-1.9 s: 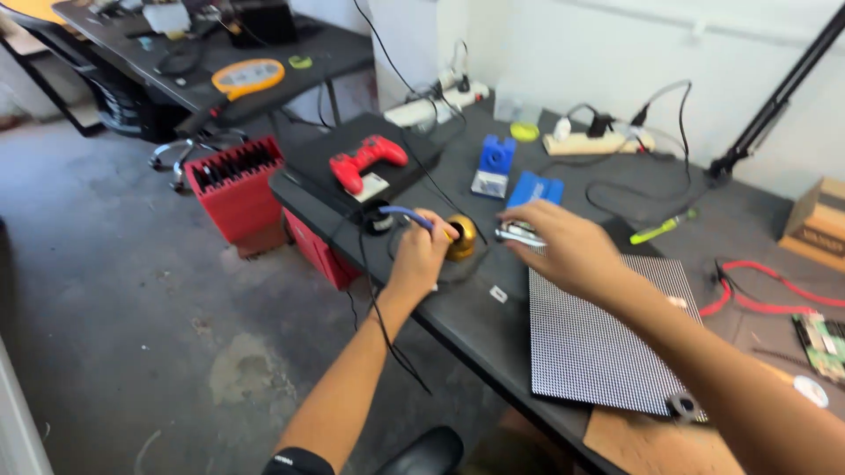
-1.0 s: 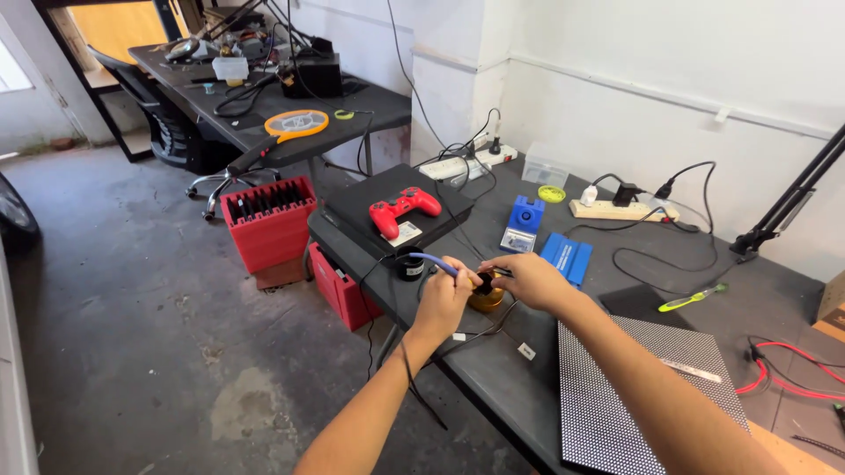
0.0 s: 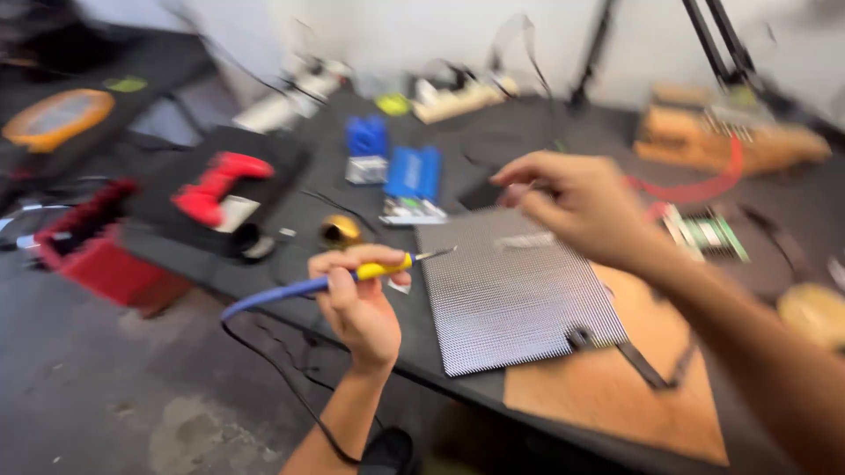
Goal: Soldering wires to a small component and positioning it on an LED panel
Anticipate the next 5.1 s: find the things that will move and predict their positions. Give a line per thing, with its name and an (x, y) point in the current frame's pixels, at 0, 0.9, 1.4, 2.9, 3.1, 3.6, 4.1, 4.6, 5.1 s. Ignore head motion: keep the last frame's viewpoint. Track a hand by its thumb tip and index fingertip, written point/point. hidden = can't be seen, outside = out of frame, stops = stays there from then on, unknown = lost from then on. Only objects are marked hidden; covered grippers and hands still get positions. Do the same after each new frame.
blue and yellow soldering iron: (357, 273) (556, 213) (596, 254) (606, 278) stops
black curved tweezers: (436, 246) (665, 302) (693, 304) (667, 313) (666, 310) (678, 308) (685, 309) (693, 304) (691, 314)
small black wire spool: (580, 338) (624, 308) (646, 314) (638, 328) (640, 331) (641, 317) stops
left hand: (338, 267)/(351, 262) (551, 199)/(557, 211) (606, 273)/(610, 261) (619, 277)/(617, 283) stops
right hand: (512, 195)/(499, 188) (630, 311)/(629, 296) (646, 309)/(658, 287) (631, 328)/(644, 292) (639, 320)/(641, 294) (656, 308)/(651, 289) (691, 319)/(680, 293) (699, 301)/(676, 289) (663, 317)/(644, 306)

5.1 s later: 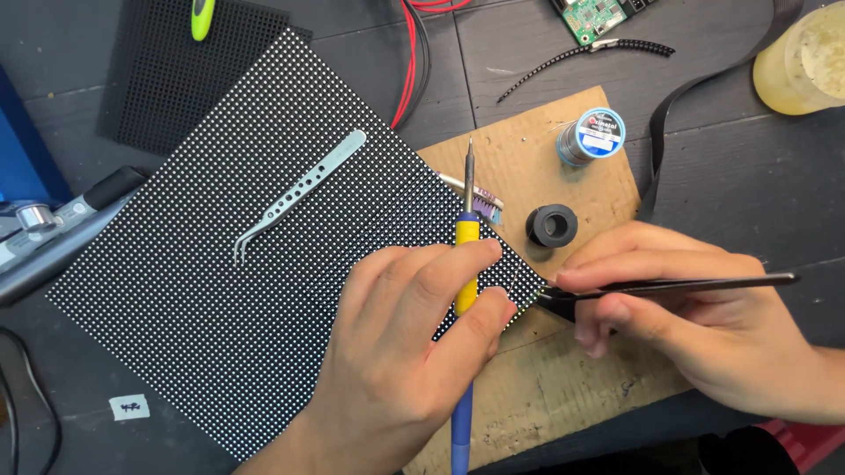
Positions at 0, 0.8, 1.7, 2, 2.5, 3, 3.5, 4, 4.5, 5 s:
blue and yellow soldering iron: (466, 303) (481, 311) (478, 308) (477, 307) (459, 300) (366, 374) (418, 365) (392, 375) (409, 383) (415, 379)
black curved tweezers: (667, 286) (624, 260) (626, 261) (624, 263) (638, 253) (658, 247) (629, 262) (597, 299) (598, 281) (596, 275)
left hand: (506, 295)/(491, 303) (522, 306)/(518, 300) (524, 306)/(510, 304) (526, 307)/(506, 309) (490, 322)/(504, 299) (374, 404)/(365, 348) (384, 389)/(411, 384) (369, 386)/(424, 372) (397, 377)/(421, 379) (408, 371)/(449, 349)
right hand: (607, 306)/(563, 282) (583, 292)/(580, 275) (585, 292)/(580, 281) (584, 297)/(584, 280) (595, 286)/(590, 272) (597, 281)/(580, 270) (578, 292)/(568, 268) (563, 313)/(569, 284) (558, 307)/(570, 283) (554, 304)/(559, 283)

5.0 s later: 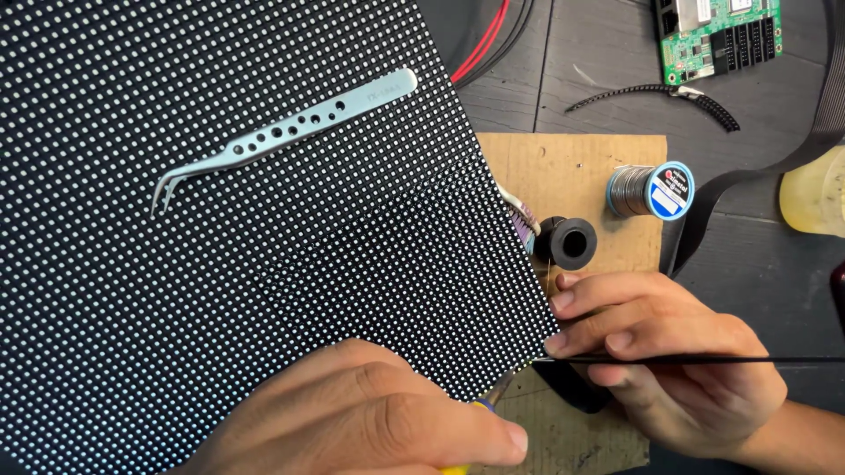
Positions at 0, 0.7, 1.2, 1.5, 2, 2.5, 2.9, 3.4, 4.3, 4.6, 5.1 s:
blue and yellow soldering iron: (456, 468) (483, 406) (483, 412) (490, 409) (495, 405) (504, 406) (505, 405) (510, 404) stops
black curved tweezers: (687, 359) (687, 374) (688, 381) (689, 375) (690, 369) (692, 370) (691, 370) (693, 370) (698, 370) stops
left hand: (450, 455)/(508, 427) (443, 468)/(512, 433) outside (449, 468)/(524, 436) (454, 448)/(531, 423) (465, 461)/(531, 447) (468, 452)/(537, 426) (470, 463)/(531, 430) (479, 459)/(538, 429) (478, 468)/(540, 427) (480, 458)/(539, 426)
right hand: (614, 375)/(627, 352) (598, 381)/(609, 356) (600, 386)/(614, 363) (602, 380)/(616, 356) (611, 374)/(622, 353) stops

